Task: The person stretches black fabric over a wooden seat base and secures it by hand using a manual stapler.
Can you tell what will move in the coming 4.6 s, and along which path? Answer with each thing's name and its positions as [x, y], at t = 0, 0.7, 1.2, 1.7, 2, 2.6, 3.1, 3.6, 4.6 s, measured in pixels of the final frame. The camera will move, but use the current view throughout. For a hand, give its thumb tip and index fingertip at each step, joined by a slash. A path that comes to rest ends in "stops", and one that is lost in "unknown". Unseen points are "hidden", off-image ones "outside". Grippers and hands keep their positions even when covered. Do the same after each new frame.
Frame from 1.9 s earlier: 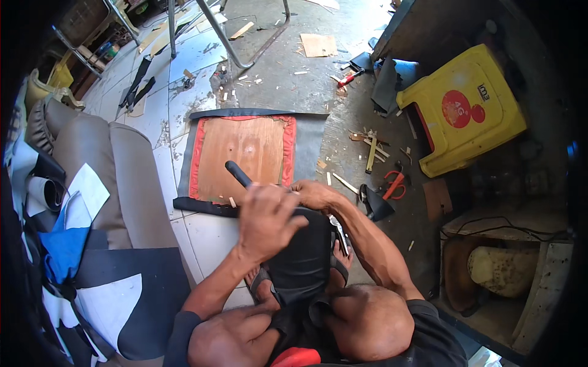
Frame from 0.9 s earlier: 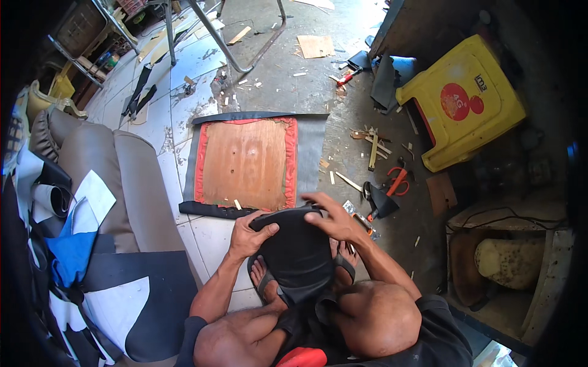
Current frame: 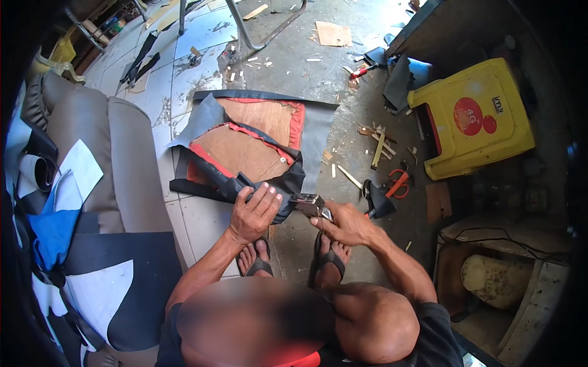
black fabric-covered oblong wooden chair panel: [241, 158] [235, 155] [267, 146] [289, 222] [294, 212] [294, 225] [290, 230] [293, 238] [295, 249]
metal staple gun: [311, 206] [323, 202] [347, 220] stops
left hand: [273, 209]/[278, 197] [263, 200]/[267, 188] [173, 185]/[182, 168] [248, 207]/[241, 186] [289, 192]/[292, 175] [274, 176]/[278, 177] [292, 180]/[297, 184] [301, 192]/[314, 199] [307, 201]/[316, 209]
right hand: [314, 222]/[320, 214] [328, 219]/[324, 208] [343, 162]/[346, 151] [312, 185]/[305, 175] [304, 183]/[302, 171] [290, 169]/[295, 170] [281, 175]/[289, 175] [271, 185]/[281, 179] [281, 172]/[291, 179]

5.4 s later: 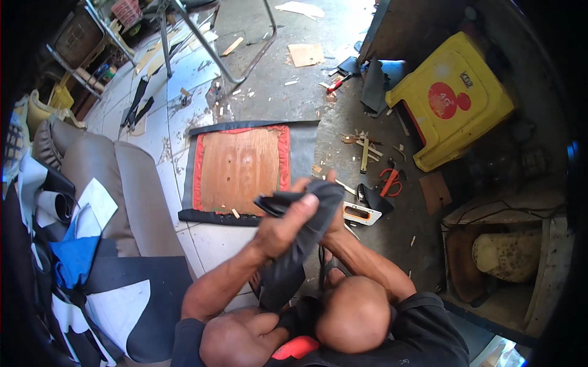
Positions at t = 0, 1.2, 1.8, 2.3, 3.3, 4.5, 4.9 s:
black fabric-covered oblong wooden chair panel: [296, 243] [260, 218] [257, 220] [251, 220] [299, 209] [334, 198] [336, 195]
metal staple gun: [360, 214] [377, 235] [373, 249] [360, 260] [369, 258] [393, 263] [389, 265]
left hand: [304, 194]/[316, 197] [348, 202]/[331, 186] [350, 200]/[331, 184] [343, 206]/[333, 183] [323, 268]/[310, 236] [361, 241]/[367, 231] [361, 239]/[369, 233]
right hand: [336, 169]/[298, 183] [381, 261]/[387, 245] [376, 272]/[385, 255] [366, 286]/[374, 268] [361, 278]/[372, 268] [391, 286]/[403, 274] [390, 290]/[397, 277]

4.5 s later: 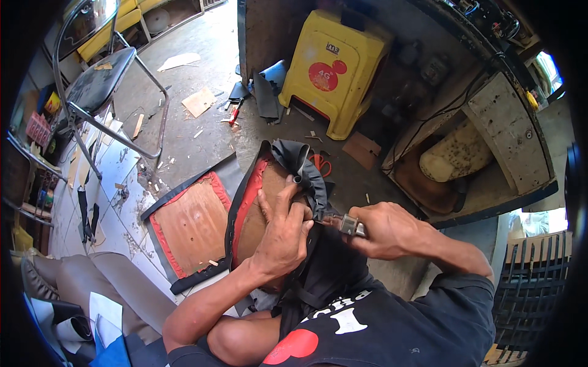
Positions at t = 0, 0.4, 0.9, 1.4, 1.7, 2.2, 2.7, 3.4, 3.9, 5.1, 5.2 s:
black fabric-covered oblong wooden chair panel: [268, 206] [268, 203] [267, 204] [260, 220] [245, 233] [238, 246] [237, 245] [221, 232] [222, 232] [225, 224] [225, 224]
metal staple gun: [344, 225] [343, 228] [333, 240] [332, 227] [332, 223] [334, 224] [330, 209] [331, 221] [331, 225] [325, 225] [327, 232]
left hand: [308, 224]/[307, 214] [307, 223]/[309, 215] [306, 223]/[310, 216] [305, 262]/[302, 256] [319, 246]/[287, 230] [329, 262]/[322, 250] [308, 244]/[298, 230] [301, 251]/[301, 236] [316, 266]/[313, 259] [310, 266]/[310, 256] [308, 265]/[308, 257]
right hand: [353, 242]/[358, 228] [355, 245]/[356, 233] [343, 256]/[349, 239] [341, 222]/[347, 215] [330, 233]/[337, 224] [331, 233]/[338, 224] [312, 211]/[303, 196] [282, 196]/[255, 191] [335, 240]/[341, 226] [345, 227]/[332, 209] [344, 233]/[331, 214]

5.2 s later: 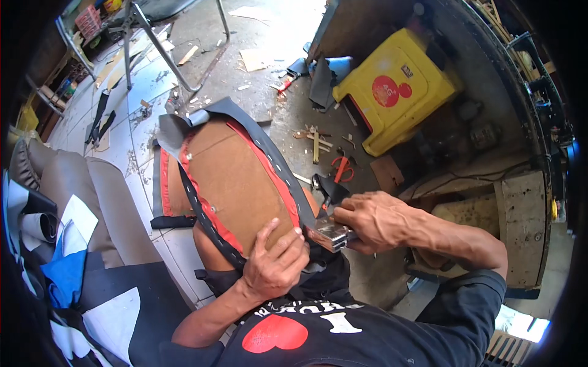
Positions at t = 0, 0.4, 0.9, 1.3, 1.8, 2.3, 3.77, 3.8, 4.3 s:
black fabric-covered oblong wooden chair panel: [239, 183] [241, 182] [241, 186] [244, 191] [245, 186] [253, 193] [257, 195] stops
metal staple gun: [331, 234] [332, 244] [328, 254] [353, 245] [333, 257] [354, 260] [333, 268] [332, 266] [327, 271]
left hand: [300, 257]/[304, 249] [299, 251]/[304, 244] [300, 249]/[303, 241] [314, 263]/[313, 252] [308, 255]/[309, 248] [312, 258]/[311, 255] [310, 247]/[316, 241] [310, 246]/[316, 240] [314, 242]/[317, 233]
right hand: [347, 242]/[343, 219] [353, 253]/[347, 229] [343, 260]/[344, 240] [364, 261]/[364, 242] [344, 265]/[346, 247] [356, 278]/[361, 264] [327, 277]/[340, 270] [325, 276]/[339, 269] [322, 288]/[333, 280]

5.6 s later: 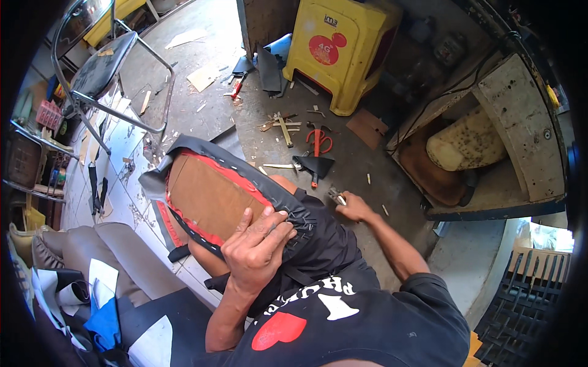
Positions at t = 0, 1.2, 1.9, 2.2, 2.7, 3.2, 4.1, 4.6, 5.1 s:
black fabric-covered oblong wooden chair panel: [225, 200] [243, 205] [265, 227] [259, 220] [260, 229] [261, 230] [260, 232] [258, 229] [221, 223]
metal staple gun: [337, 197] [335, 209] [335, 209] [335, 209] [327, 204] [336, 192] [319, 206] [324, 228] [340, 196]
left hand: [293, 233]/[291, 225] [287, 308]/[288, 304] [321, 233]/[313, 217] [318, 216]/[291, 197] [274, 191]/[261, 193] [274, 182]/[260, 183] [273, 182]/[262, 182] [274, 181]/[263, 181] [202, 153]/[199, 148]
right hand: [339, 211]/[343, 202] [266, 139]/[260, 140] [296, 165]/[288, 143] [296, 121]/[292, 123] [328, 219]/[335, 207] [335, 207]/[337, 200] [332, 219]/[334, 205] [343, 237]/[342, 221] [338, 207]/[344, 197]

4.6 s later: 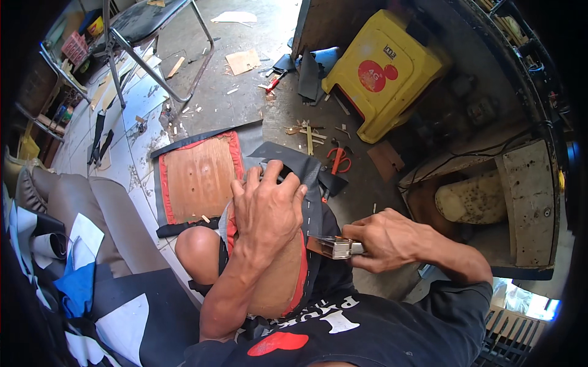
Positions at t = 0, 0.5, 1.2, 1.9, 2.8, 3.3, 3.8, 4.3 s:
black fabric-covered oblong wooden chair panel: [274, 234] [246, 221] [222, 243] [233, 273] [212, 272] [214, 276] [216, 275] [211, 281]
metal staple gun: [334, 247] [343, 216] hidden hidden [339, 253] [339, 253] hidden hidden
left hand: [302, 190]/[291, 187] [248, 143]/[242, 136] [153, 189]/[164, 178] [199, 271]/[220, 207] [182, 249]/[179, 223] [186, 239]/[180, 220] [178, 256]/[178, 227] [171, 309]/[173, 239]
right hand: [355, 260]/[356, 244] [339, 227]/[346, 218] [250, 182]/[245, 194] [199, 202]/[197, 214] [208, 216]/[212, 203] [200, 230]/[209, 214] [200, 218]/[206, 213] [209, 227]/[210, 222]

